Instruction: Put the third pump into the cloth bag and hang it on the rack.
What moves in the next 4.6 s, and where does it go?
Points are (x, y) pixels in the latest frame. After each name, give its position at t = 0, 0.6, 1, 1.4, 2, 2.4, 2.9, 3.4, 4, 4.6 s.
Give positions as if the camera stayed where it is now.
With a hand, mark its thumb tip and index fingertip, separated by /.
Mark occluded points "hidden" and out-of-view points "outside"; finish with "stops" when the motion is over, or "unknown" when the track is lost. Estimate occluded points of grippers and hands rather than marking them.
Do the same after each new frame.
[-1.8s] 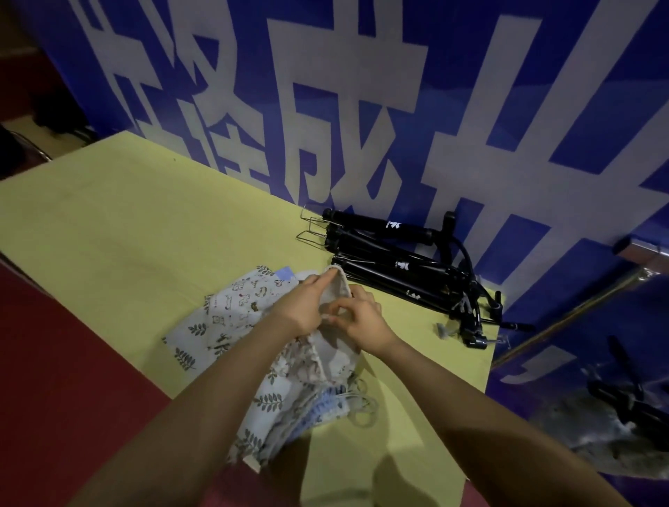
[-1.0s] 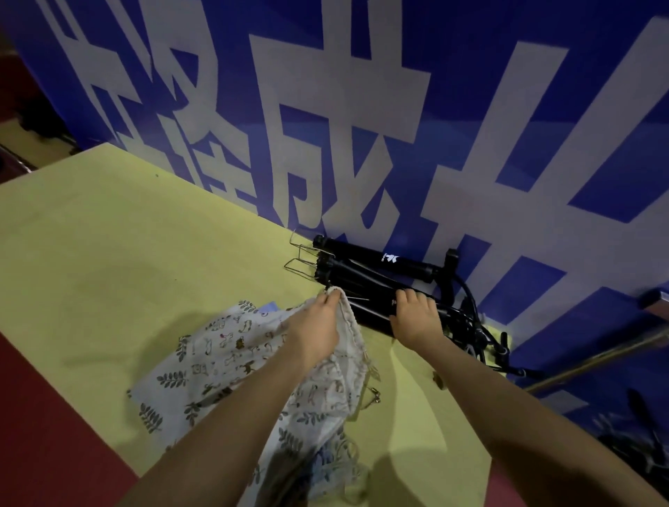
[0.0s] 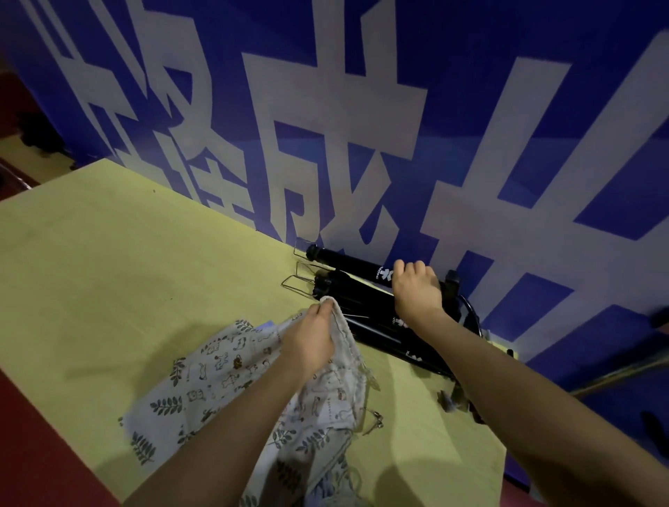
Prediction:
black hand pump with white logo: (380, 273) (413, 307) (446, 375) (464, 407) (397, 404) (375, 357) (345, 293) (324, 302) (323, 323) (315, 359)
cream animal-print drawstring bag: (267, 364) (289, 412) (295, 430) (307, 424) (283, 440) (293, 434) (309, 421) (326, 416) (315, 422) (296, 446)
left hand: (318, 329)/(328, 293) (314, 350)/(326, 301) (320, 383)/(334, 329) (315, 383)/(317, 329) (347, 438)/(351, 350) (356, 375)/(347, 352) (339, 332)/(320, 328) (323, 331)/(304, 326) (321, 342)/(297, 317) (271, 318)/(263, 255)
right hand: (405, 292)/(400, 272) (426, 334)/(432, 300) (443, 408)/(452, 368) (460, 436)/(468, 402) (419, 413)/(409, 382) (377, 379)/(375, 348) (366, 365)/(371, 354) (395, 351)/(392, 361) (344, 293)/(351, 282) (313, 323)/(327, 294)

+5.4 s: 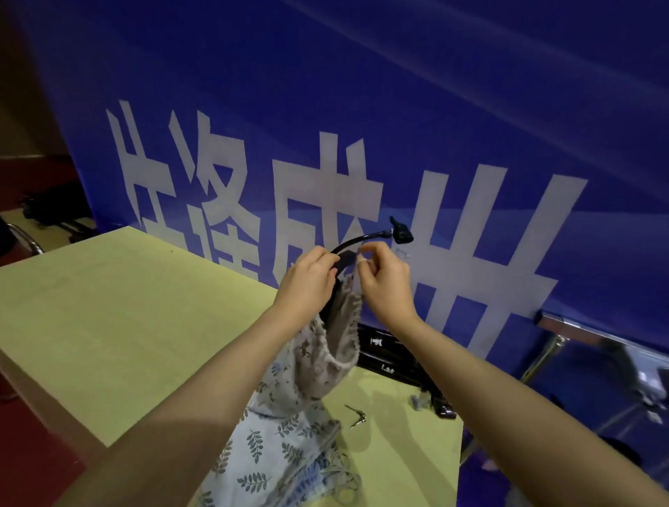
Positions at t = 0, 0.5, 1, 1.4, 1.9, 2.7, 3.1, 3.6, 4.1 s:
black hand pump with white logo: (329, 303) (347, 282) (371, 279) (372, 280) (385, 281) (426, 248) (535, 418) outside outside
cream animal-print drawstring bag: (322, 358) (338, 347) (335, 361) (329, 374) (333, 377) (395, 370) (518, 465) outside outside
left hand: (334, 264)/(337, 251) (337, 282)/(339, 271) (384, 286)/(358, 266) (364, 286)/(358, 269) (380, 276)/(360, 268) (447, 278)/(400, 253) (640, 389)/(568, 360) outside outside
right hand: (361, 255)/(356, 250) (374, 223)/(375, 221) (359, 220)/(374, 233) (375, 209)/(383, 234) (378, 211)/(386, 238) (511, 166)/(516, 212) outside outside outside

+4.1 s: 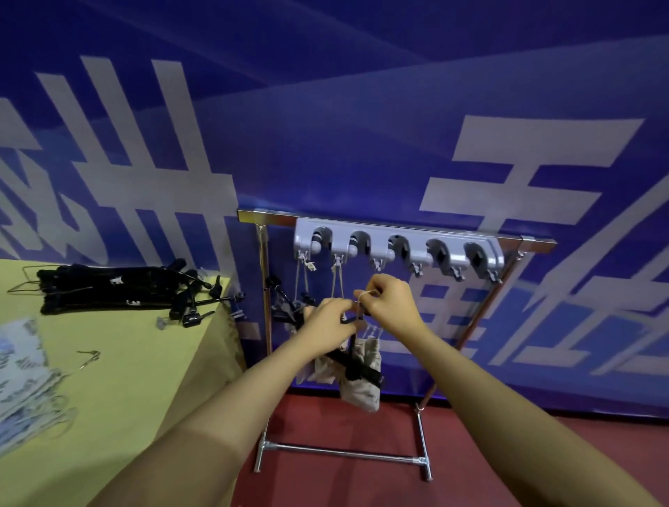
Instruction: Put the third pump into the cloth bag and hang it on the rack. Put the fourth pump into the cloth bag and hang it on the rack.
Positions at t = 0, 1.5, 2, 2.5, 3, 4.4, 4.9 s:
black hand pump with white logo: (358, 368) (358, 335) (358, 335) (358, 335) hidden hidden hidden
cream animal-print drawstring bag: (361, 387) (353, 355) (353, 355) (353, 355) hidden hidden hidden
white leaf-print drawstring bag: (16, 371) (16, 371) (16, 371) (16, 371) outside outside outside
left hand: (365, 318)/(362, 316) (300, 291)/(306, 294) (123, 325)/(132, 329) (12, 382)/(17, 377) (29, 384)/(22, 385) outside/(16, 325) outside/(6, 310)
right hand: (361, 290)/(375, 298) (330, 293)/(329, 299) (164, 321)/(159, 328) (56, 364)/(52, 369) (41, 363)/(43, 365) (63, 324)/(66, 326) (31, 327)/(29, 325)

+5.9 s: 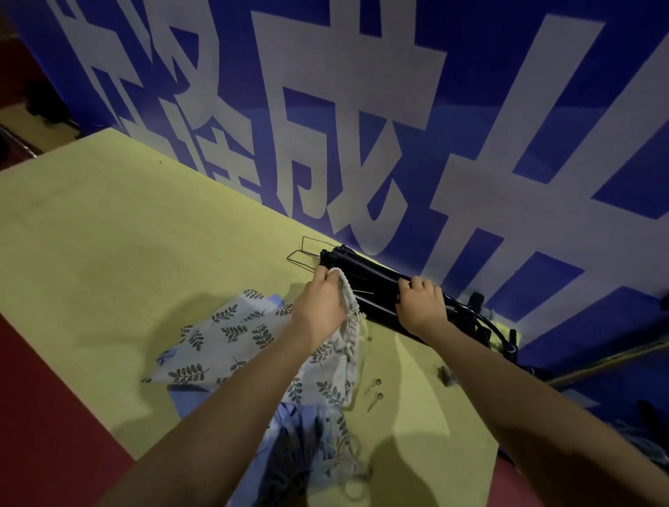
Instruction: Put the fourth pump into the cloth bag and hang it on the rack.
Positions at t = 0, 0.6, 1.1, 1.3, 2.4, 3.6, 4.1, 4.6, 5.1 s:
black T-handle pump: (389, 282) (389, 280) (420, 280) (422, 319) (371, 328) (327, 242) (321, 264) (311, 291) (293, 366)
white leaf-print drawstring bag: (256, 345) (256, 348) (253, 349) (252, 353) (248, 358) (301, 365) (316, 366) (311, 368) (290, 386)
left hand: (335, 294)/(336, 273) (330, 313)/(334, 278) (313, 324)/(321, 278) (312, 342)/(320, 279) (352, 362)/(350, 306) (312, 312)/(301, 298) (315, 317)/(302, 299) (314, 331)/(301, 285) (356, 294)/(379, 252)
right hand: (399, 300)/(402, 279) (398, 302)/(407, 279) (432, 312)/(440, 286) (436, 356)/(442, 330) (393, 352)/(386, 325) (367, 274)/(366, 286) (362, 274)/(344, 263) (313, 297)/(319, 280) (323, 326)/(327, 287)

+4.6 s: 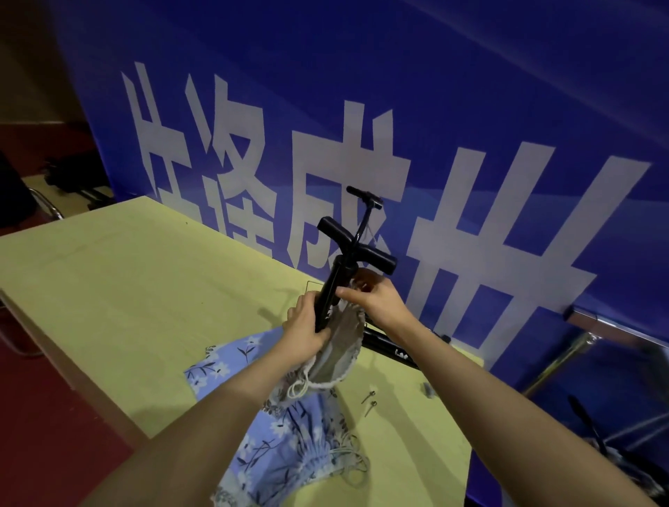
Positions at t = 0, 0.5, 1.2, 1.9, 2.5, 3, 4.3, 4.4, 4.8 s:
black T-handle pump: (331, 293) (321, 337) (316, 333) (351, 298) (356, 299) (394, 300) outside outside outside
white leaf-print drawstring bag: (324, 361) (309, 373) (309, 364) (329, 342) (338, 346) (374, 338) outside outside outside
left hand: (330, 326)/(321, 295) (367, 275)/(378, 257) (358, 273)/(350, 281) (364, 274)/(354, 243) (363, 260)/(354, 257) (406, 253)/(384, 252) outside outside outside
right hand: (337, 288)/(340, 279) (340, 314)/(342, 291) (380, 255)/(379, 255) (385, 160)/(376, 191) (422, 164)/(418, 185) (517, 160)/(502, 192) outside outside outside

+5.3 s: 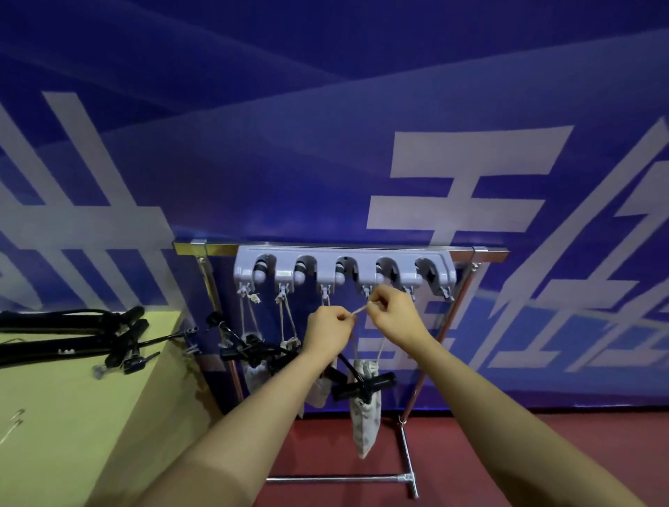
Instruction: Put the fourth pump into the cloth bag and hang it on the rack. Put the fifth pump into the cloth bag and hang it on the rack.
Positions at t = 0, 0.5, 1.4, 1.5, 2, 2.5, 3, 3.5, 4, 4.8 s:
black T-handle pump: (364, 388) (359, 363) (363, 362) (363, 362) (363, 362) hidden hidden hidden hidden hidden
white leaf-print drawstring bag: (365, 418) (341, 382) (339, 400) (339, 400) (339, 400) hidden hidden hidden hidden hidden
metal inflation needle: (13, 429) (13, 429) (13, 429) (13, 429) (13, 429) (13, 429) (13, 429) hidden hidden (33, 405)
left hand: (353, 317)/(356, 329) (356, 309)/(355, 325) (223, 370)/(229, 375) (197, 376)/(206, 380) (1, 426)/(19, 424) outside outside outside outside outside
right hand: (371, 304)/(375, 312) (373, 298)/(373, 306) (264, 348)/(260, 352) (246, 351)/(243, 355) (70, 390)/(66, 397) outside outside outside outside (44, 396)/(47, 393)

